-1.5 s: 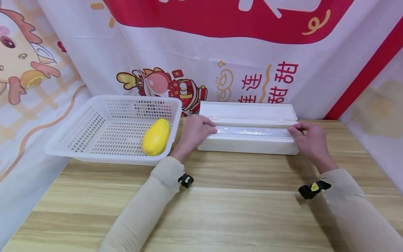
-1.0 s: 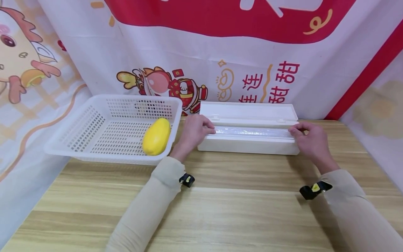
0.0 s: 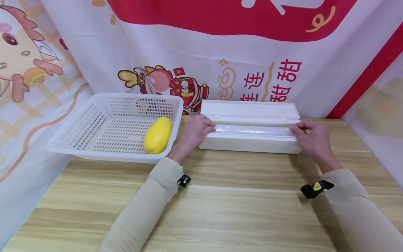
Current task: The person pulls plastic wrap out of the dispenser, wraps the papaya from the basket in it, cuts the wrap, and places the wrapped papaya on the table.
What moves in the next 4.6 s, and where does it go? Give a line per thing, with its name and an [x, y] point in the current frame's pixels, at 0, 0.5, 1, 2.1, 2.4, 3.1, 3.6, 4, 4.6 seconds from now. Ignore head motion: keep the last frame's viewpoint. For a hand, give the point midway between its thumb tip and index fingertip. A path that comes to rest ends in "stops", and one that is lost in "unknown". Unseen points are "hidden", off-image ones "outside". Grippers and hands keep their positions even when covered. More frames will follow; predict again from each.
clear plastic wrap sheet: [253, 130] [252, 130] [251, 130] [251, 129] [252, 128] [253, 126] [254, 123] [254, 120] [256, 116]
left hand: [213, 128] [212, 130] [209, 129] [207, 122] [209, 119] [211, 115] [211, 109] [209, 102] [208, 94]
right hand: [288, 126] [288, 127] [288, 127] [289, 127] [290, 125] [291, 120] [293, 115] [298, 111] [301, 103]

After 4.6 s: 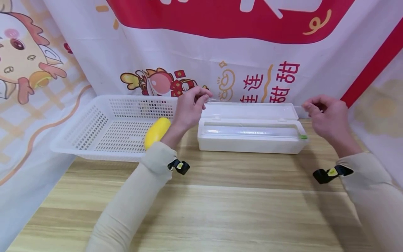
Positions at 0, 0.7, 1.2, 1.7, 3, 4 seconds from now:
clear plastic wrap sheet: [254, 117] [256, 113] [256, 111] [256, 109] [258, 102] [261, 91]
left hand: [207, 96] [208, 88] [207, 88] [206, 88] [207, 71] [204, 44]
right hand: [299, 104] [303, 95] [303, 91] [303, 87] [313, 72] [330, 48]

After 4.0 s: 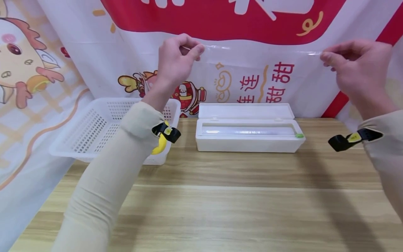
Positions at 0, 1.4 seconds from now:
clear plastic wrap sheet: [256, 91] [261, 71]
left hand: [199, 46] [193, 1]
right hand: [322, 48] [352, 1]

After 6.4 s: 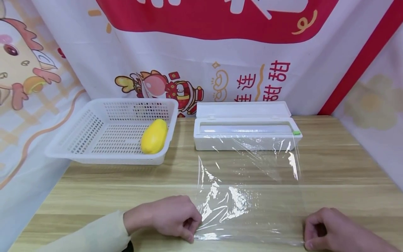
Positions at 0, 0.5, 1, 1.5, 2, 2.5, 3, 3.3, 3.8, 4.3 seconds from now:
left hand: [187, 239] [186, 236] [186, 238] [193, 228] [189, 225] [198, 192] [172, 127] [151, 113] [150, 119] [150, 125]

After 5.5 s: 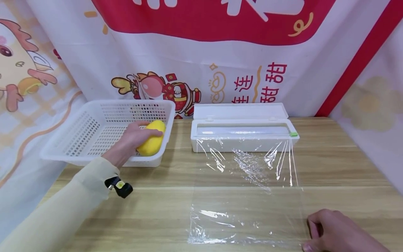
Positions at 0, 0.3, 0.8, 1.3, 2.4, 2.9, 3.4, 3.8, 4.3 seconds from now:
yellow papaya: [152, 138] [152, 130] [156, 111] [174, 107] [242, 174] [244, 180] [245, 184] [245, 187] [246, 188]
left hand: [152, 127] [151, 118] [155, 99] [174, 96] [244, 169] [245, 178] [246, 183] [245, 182] [245, 185]

